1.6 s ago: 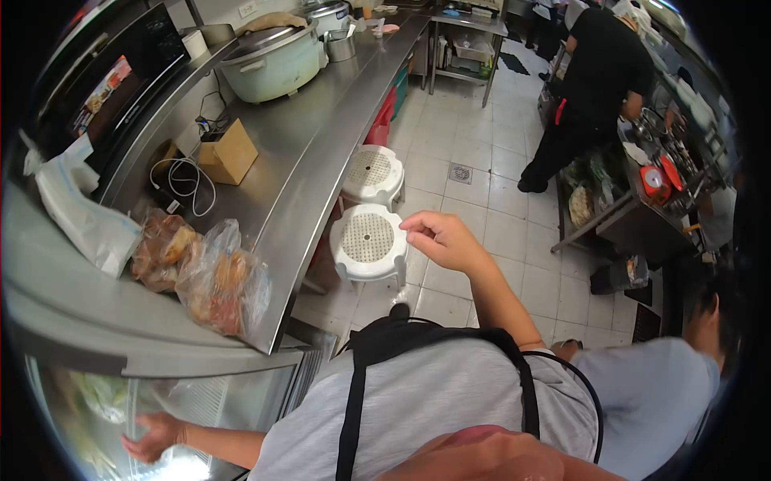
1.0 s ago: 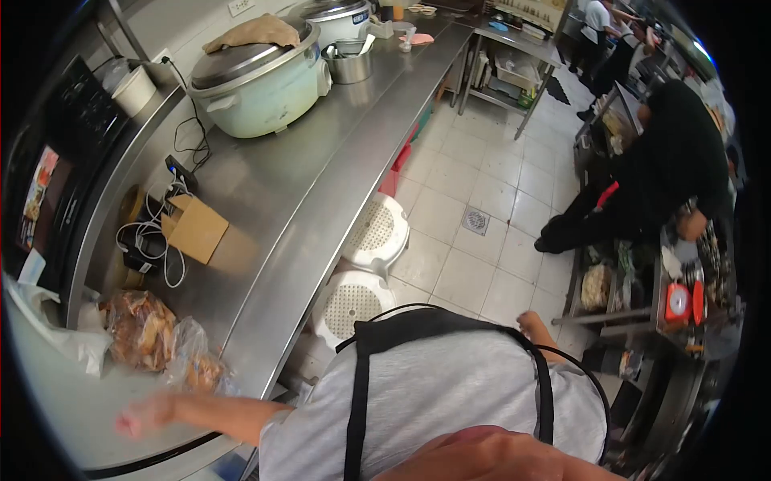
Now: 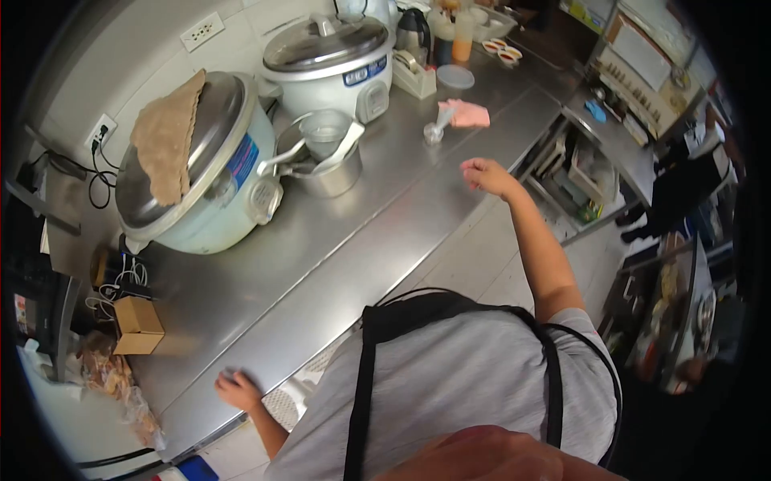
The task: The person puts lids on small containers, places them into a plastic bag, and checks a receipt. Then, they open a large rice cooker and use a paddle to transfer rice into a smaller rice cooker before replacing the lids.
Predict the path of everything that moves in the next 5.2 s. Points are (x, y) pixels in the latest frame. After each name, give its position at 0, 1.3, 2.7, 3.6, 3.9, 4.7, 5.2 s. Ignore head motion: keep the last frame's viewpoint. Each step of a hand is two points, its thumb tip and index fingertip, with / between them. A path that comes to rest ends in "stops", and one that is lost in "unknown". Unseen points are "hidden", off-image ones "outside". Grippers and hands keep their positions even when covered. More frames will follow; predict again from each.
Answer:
small steel rice cooker lid: (325, 42) (325, 42) (288, 17) (197, 366) (197, 356) (182, 365) hidden
large steel rice cooker lid: (181, 150) (181, 150) (181, 150) (181, 150) (181, 150) (158, 154) (169, 336)
brown cloth: (167, 136) (167, 136) (167, 136) (167, 136) (167, 136) (146, 131) (153, 336)
left hand: (235, 373)/(220, 372) (385, 320)/(365, 334) outside/(249, 3) (210, 369)/(208, 362) (202, 363)/(199, 352) (218, 408)/(217, 402) (232, 435)/(236, 417)
right hand: (467, 173)/(463, 169) outside (403, 0)/outside (358, 74)/(349, 73) (196, 115)/(194, 107) (131, 112)/(124, 98) (116, 310)/(105, 303)

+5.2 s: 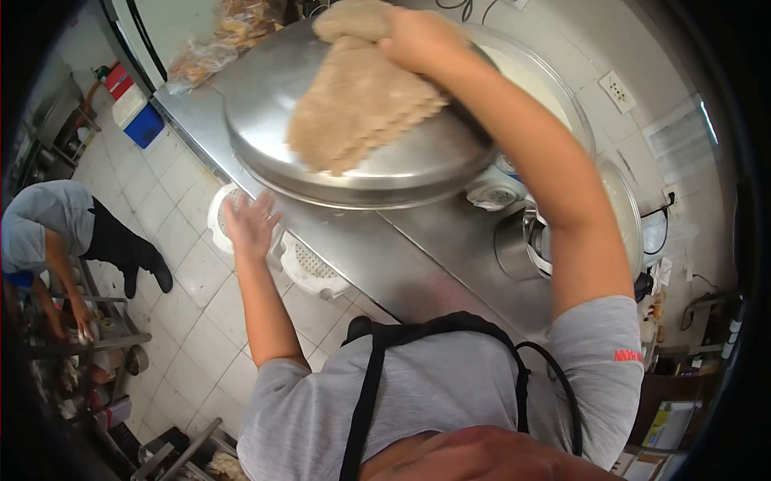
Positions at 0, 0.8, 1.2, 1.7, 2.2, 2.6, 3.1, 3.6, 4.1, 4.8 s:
large steel rice cooker lid: (359, 114) (323, 131) (343, 123) stops
brown cloth: (358, 94) (333, 114) (345, 105) stops
white rice paddle: (544, 264) (544, 264) (544, 264) (544, 264) (555, 267) (618, 220) (562, 142) (559, 154) (589, 132) (630, 152)
left hand: (229, 198)/(249, 195) (188, 345)/(188, 347) (233, 284)/(224, 282) (327, 207)/(300, 191) (403, 260)/(373, 238) (389, 242)/(370, 215) (512, 132)/(467, 78) (502, 126)/(460, 80) (493, 127)/(461, 90) (489, 122)/(456, 89)
right hand: (390, 43)/(388, 25) (343, 100)/(349, 91) (377, 160)/(387, 125) (580, 274)/(578, 269) (562, 271)/(559, 268) (638, 238)/(634, 226) (583, 153)/(581, 148) (564, 151)/(566, 157) (598, 140)/(598, 149) (646, 165)/(643, 159)

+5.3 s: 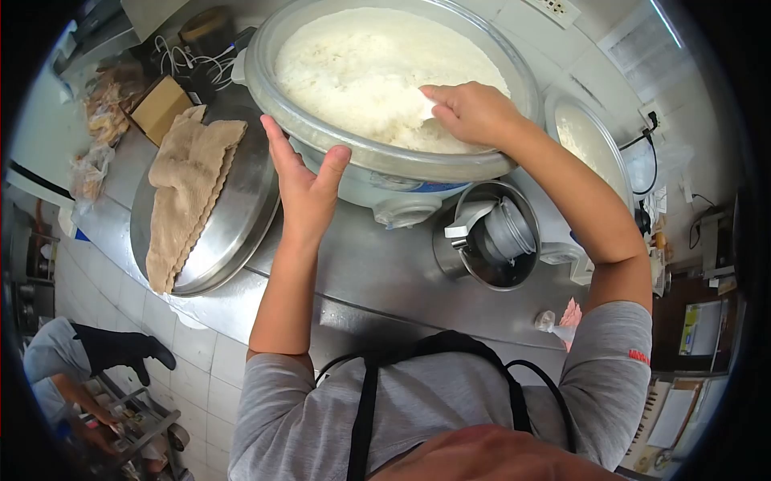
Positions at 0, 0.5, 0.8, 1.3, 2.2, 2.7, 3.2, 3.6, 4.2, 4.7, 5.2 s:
white rice paddle: (424, 106) (452, 71) (587, 85) (578, 94) (481, 106) (607, 109) (573, 77) (629, 132) (646, 264) (639, 269) (629, 267)
left hand: (346, 147)/(271, 120) (296, 161)/(240, 141) (260, 172)/(216, 153) (271, 92)/(224, 77) (284, 76)/(221, 63) (227, 107)/(177, 104) (233, 96)/(201, 89) (508, 61)/outside (529, 118)/(538, 103) (571, 84)/(568, 75) (527, 114)/(540, 94)
right hand: (440, 107)/(427, 96) (481, 75)/(476, 80) (597, 105)/(592, 112) (613, 106)/(601, 91) (499, 93)/(503, 100) (614, 126)/(616, 136) (601, 95)/(598, 77) (636, 156)/(641, 140) (645, 287)/(650, 274) (638, 290)/(641, 278) (629, 290)/(631, 278)

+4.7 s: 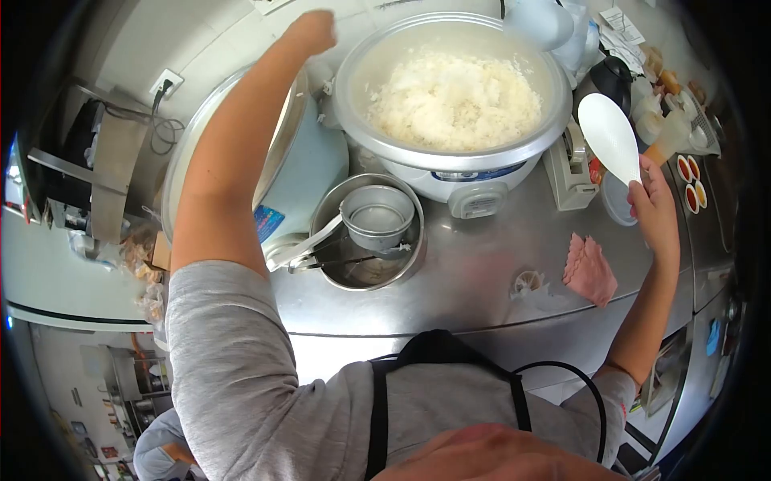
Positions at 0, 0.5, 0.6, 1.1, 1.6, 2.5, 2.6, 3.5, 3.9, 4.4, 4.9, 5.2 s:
white rice paddle: (613, 147) (598, 155) (597, 153) (619, 175) (607, 163) (558, 118) (516, 85) (183, 202) (188, 211) (200, 213) (237, 97) (471, 60)
left hand: (333, 33)/(328, 27) (315, 106)/(336, 66) (318, 107)/(343, 68) (323, 97)/(328, 89) (323, 97)/(333, 87) (383, 73)/(388, 57) (382, 86)/(374, 56) (134, 239)/(133, 236) (137, 237)/(137, 228) (137, 238)/(137, 231) (146, 219)/(145, 214) (142, 217)/(145, 212)
right hand: (635, 182)/(631, 158) (621, 189)/(617, 169) (618, 189)/(612, 169) (635, 211)/(632, 188) (625, 205)/(625, 172) (586, 164)/(583, 127) (558, 134)/(553, 91) (196, 194)/(183, 182) (196, 211)/(189, 199) (204, 216)/(206, 201) (244, 113)/(258, 92) (490, 43)/(475, 22)

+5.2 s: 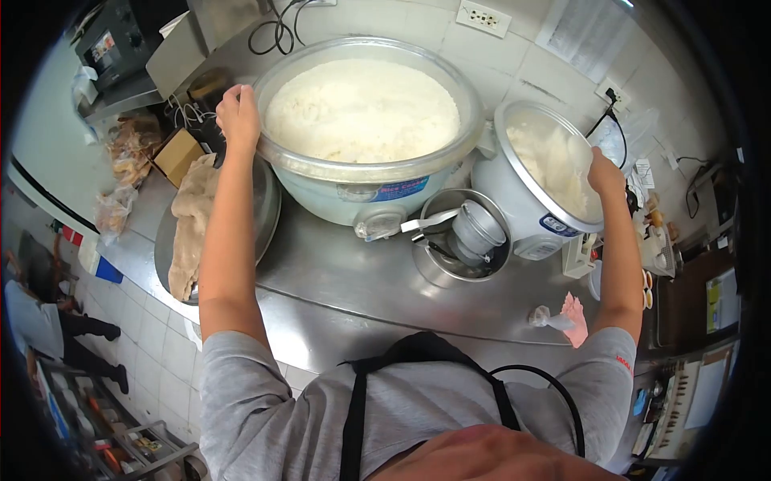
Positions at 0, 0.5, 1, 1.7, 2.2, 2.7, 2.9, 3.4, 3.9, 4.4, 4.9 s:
white rice paddle: (578, 162) (336, 62) (299, 74) (343, 135) (401, 100) (557, 122) (539, 97) (523, 100) (492, 63) (449, 104) (393, 145)
left hand: (247, 87)/(240, 88) (238, 80)/(236, 86) (235, 86)/(230, 89) (222, 108)/(217, 109) (246, 122)/(241, 109) (226, 109)/(222, 100) (251, 103)/(237, 90) (473, 153)/(480, 159) (473, 147)/(480, 148) (339, 181)/(363, 193) (332, 169)/(352, 186)
right hand: (595, 161)/(593, 145) (371, 63)/(354, 49) (317, 66)/(311, 64) (358, 132)/(353, 140) (416, 101)/(407, 99) (579, 131)/(573, 123) (561, 102)/(557, 97) (490, 103)/(492, 101) (503, 57)/(503, 57) (459, 94)/(462, 94) (399, 142)/(407, 140)

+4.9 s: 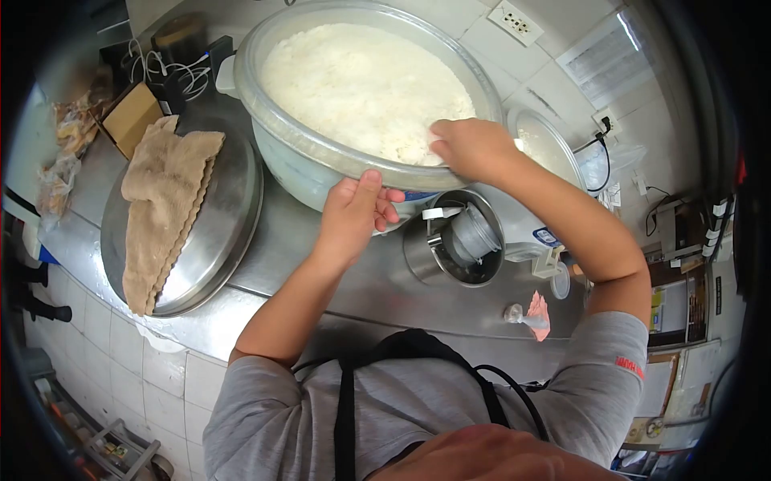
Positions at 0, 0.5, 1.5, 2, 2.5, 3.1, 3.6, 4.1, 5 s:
white rice paddle: (434, 144) (385, 107) (564, 124) (543, 133) (396, 64) (343, 120) (501, 96) (568, 132) (444, 111)
left hand: (375, 166)/(391, 190) (368, 183)/(379, 207) (283, 190)/(300, 192) (243, 134)/(253, 124) (243, 66)/(227, 54) (249, 70)/(223, 58) (242, 82)/(223, 67) (236, 71)/(227, 60) (229, 76)/(224, 64)
right hand: (446, 145)/(448, 141) (408, 110)/(407, 109) (568, 141)/(562, 129) (560, 153)/(556, 138) (434, 85)/(413, 55) (371, 131)/(351, 107) (515, 115)/(509, 105) (582, 159)/(578, 131) (464, 117)/(458, 102)

